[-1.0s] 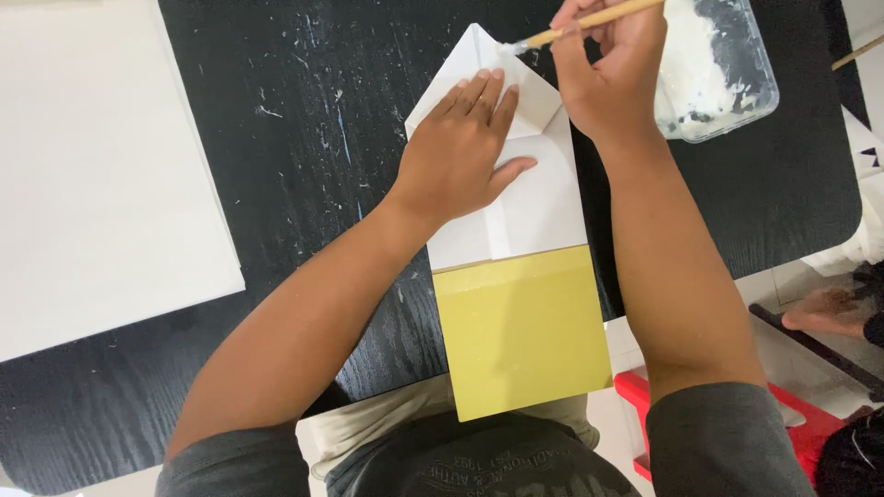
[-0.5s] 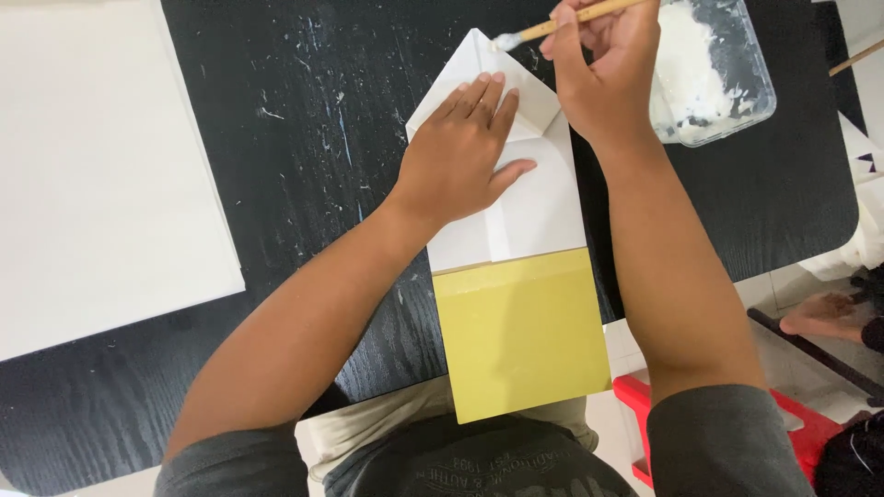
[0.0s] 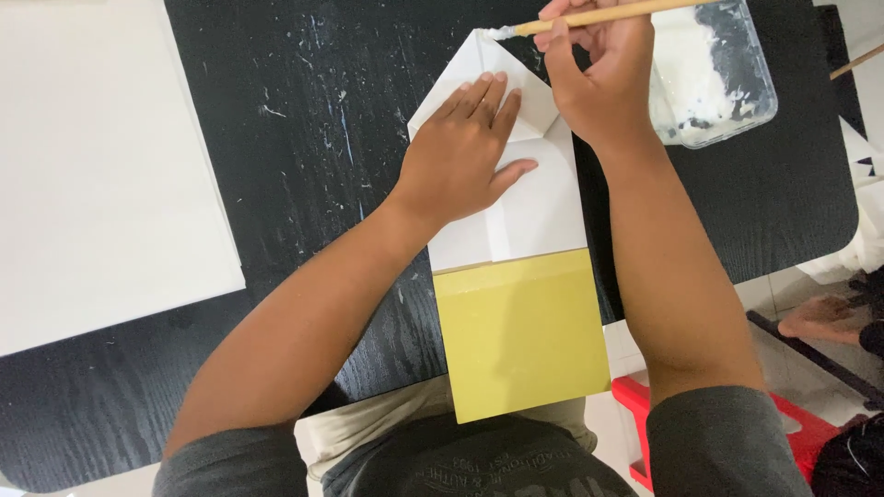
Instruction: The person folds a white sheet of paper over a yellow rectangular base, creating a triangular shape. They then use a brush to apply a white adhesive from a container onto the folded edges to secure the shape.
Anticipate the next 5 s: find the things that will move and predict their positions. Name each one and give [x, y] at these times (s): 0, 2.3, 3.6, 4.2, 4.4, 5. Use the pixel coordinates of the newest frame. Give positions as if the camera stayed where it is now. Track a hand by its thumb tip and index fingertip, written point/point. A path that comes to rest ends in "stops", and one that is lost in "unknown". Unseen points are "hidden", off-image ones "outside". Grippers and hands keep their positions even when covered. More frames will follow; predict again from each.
wooden glue brush: [605, 15] [814, 64] [751, 88] stops
left hand: [536, 164]/[515, 92] [535, 163]/[520, 93] [487, 118]/[438, 59] [491, 118]/[435, 57] [495, 116]/[436, 51] [505, 88]/[451, 39]
right hand: [561, 17]/[554, 12] [794, 33]/[760, 19] [640, 17]/outside [519, 97]/[553, 68] [514, 103]/[564, 58] [510, 102]/[552, 20]

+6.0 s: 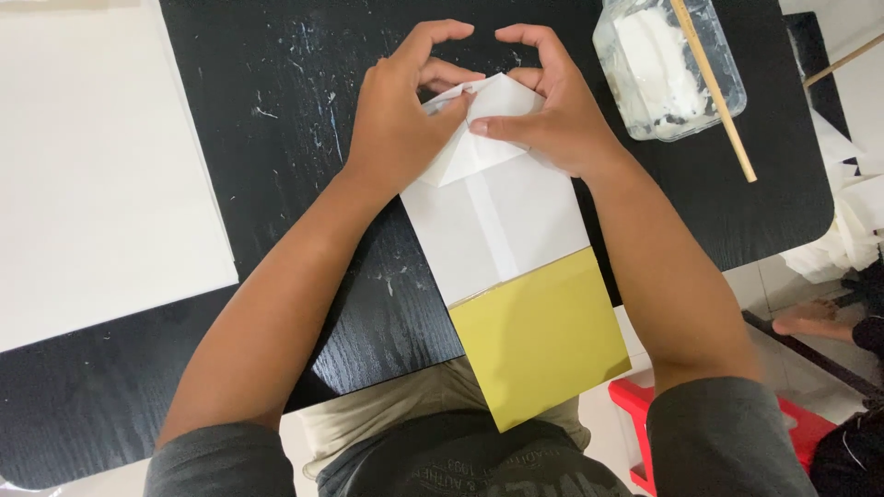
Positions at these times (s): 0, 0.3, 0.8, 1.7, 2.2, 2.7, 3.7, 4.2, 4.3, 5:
left hand: [465, 97]/[470, 36] [474, 114]/[490, 48] [477, 121]/[497, 82] [482, 108]/[474, 33] [474, 109]/[473, 47] [469, 101]/[471, 46] [476, 116]/[471, 41] [450, 78]/[468, 44] [468, 99]/[470, 42] [463, 93]/[470, 44]
right hand: [474, 127]/[496, 40] [483, 110]/[511, 29] [507, 100]/[522, 16] [496, 92]/[517, 21] [492, 96]/[513, 23] [495, 89]/[514, 26] [517, 64]/[517, 27] [481, 105]/[510, 27] [482, 104]/[508, 28] [509, 66]/[510, 33]

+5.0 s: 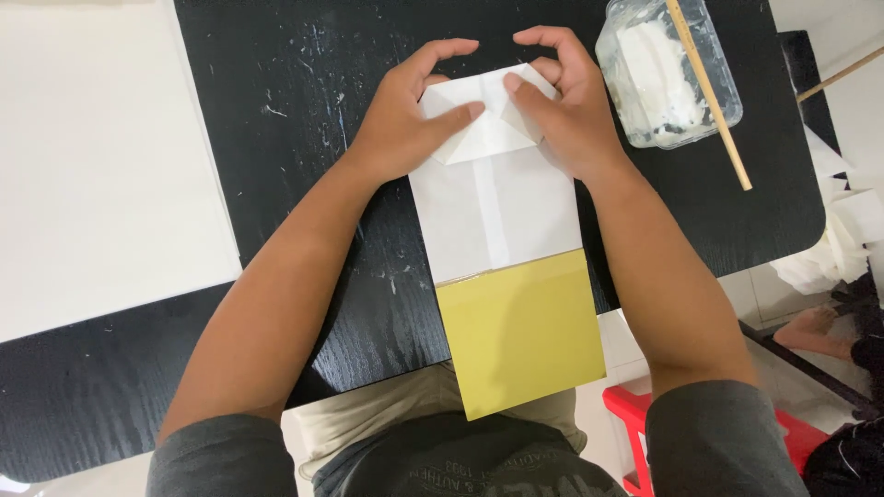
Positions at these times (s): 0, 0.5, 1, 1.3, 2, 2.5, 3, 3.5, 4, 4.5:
white folded paper sleeve on yellow board: [506, 244] [504, 244] [506, 244] [505, 243] [506, 245] [506, 249] [489, 258] [478, 238] [485, 243] [482, 247]
left hand: [471, 97]/[479, 51] [453, 75]/[477, 61] [448, 77]/[478, 64] [477, 117]/[480, 57] [475, 118]/[482, 56] [475, 122]/[479, 58] [463, 121]/[467, 48] [427, 64]/[441, 20] [466, 103]/[450, 41] [459, 89]/[453, 45]
right hand: [515, 73]/[517, 42] [513, 81]/[509, 52] [494, 113]/[504, 48] [501, 99]/[505, 46] [494, 110]/[504, 45] [509, 104]/[506, 48] [496, 179]/[494, 45] [496, 139]/[497, 58] [513, 81]/[524, 86] [513, 80]/[529, 88]

